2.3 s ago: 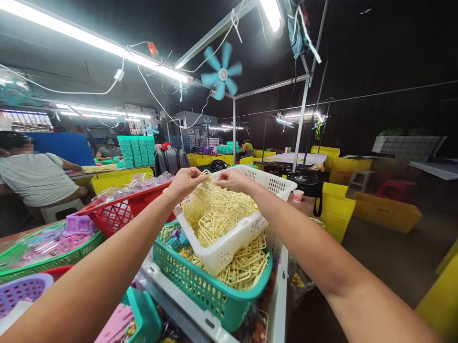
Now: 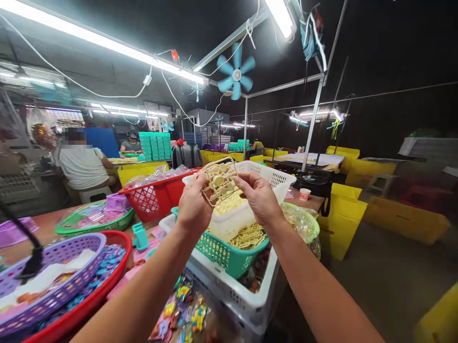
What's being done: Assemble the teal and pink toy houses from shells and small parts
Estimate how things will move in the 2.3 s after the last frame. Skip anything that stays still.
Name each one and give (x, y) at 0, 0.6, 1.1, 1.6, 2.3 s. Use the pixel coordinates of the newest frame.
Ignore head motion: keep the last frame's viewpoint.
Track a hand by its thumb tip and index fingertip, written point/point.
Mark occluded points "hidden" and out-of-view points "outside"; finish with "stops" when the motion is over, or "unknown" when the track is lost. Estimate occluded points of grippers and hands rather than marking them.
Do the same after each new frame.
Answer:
stack of pale yellow plastic part frames: (220, 182) (143, 318) (88, 338) (130, 310) (125, 314)
left hand: (206, 173)/(216, 164) outside/(128, 280) outside/(71, 292) (61, 322)/(130, 274) (39, 339)/(138, 266)
right hand: (235, 177)/(235, 177) outside/(130, 329) (136, 316)/(137, 295) (162, 300)/(163, 309) (161, 303)/(161, 315)

